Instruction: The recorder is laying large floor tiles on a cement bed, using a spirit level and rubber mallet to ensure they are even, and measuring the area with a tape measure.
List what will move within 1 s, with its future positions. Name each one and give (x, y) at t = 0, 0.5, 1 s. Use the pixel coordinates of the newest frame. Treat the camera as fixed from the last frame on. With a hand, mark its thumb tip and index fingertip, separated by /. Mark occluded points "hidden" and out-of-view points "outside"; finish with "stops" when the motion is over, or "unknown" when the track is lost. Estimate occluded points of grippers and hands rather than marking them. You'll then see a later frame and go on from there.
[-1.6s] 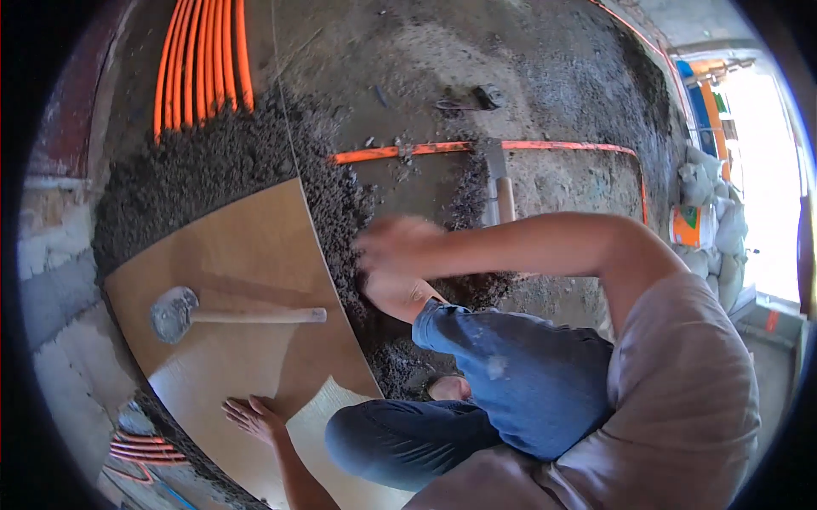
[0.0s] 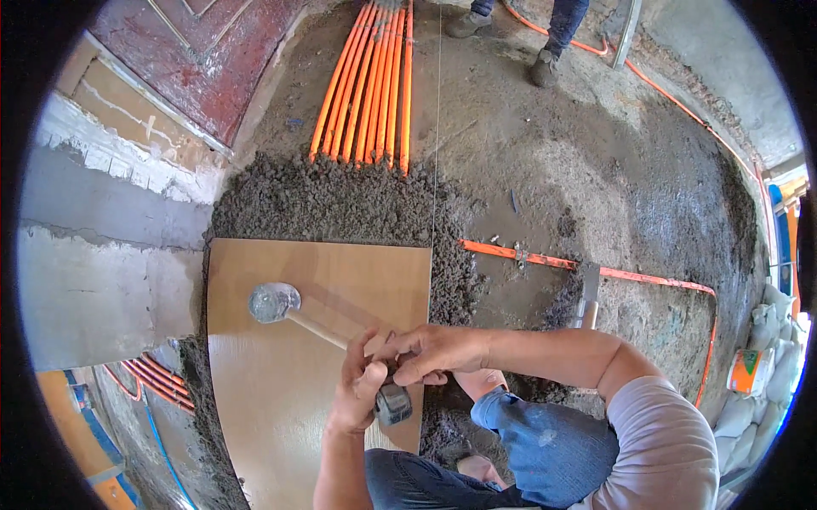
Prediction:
tape measure: (393, 403) (304, 487) (397, 379)
left hand: (384, 369)/(373, 332) (313, 461)/(318, 465) (396, 338)/(402, 342)
right hand: (398, 381)/(380, 373) (547, 105)/(545, 107) (392, 276)/(395, 284)

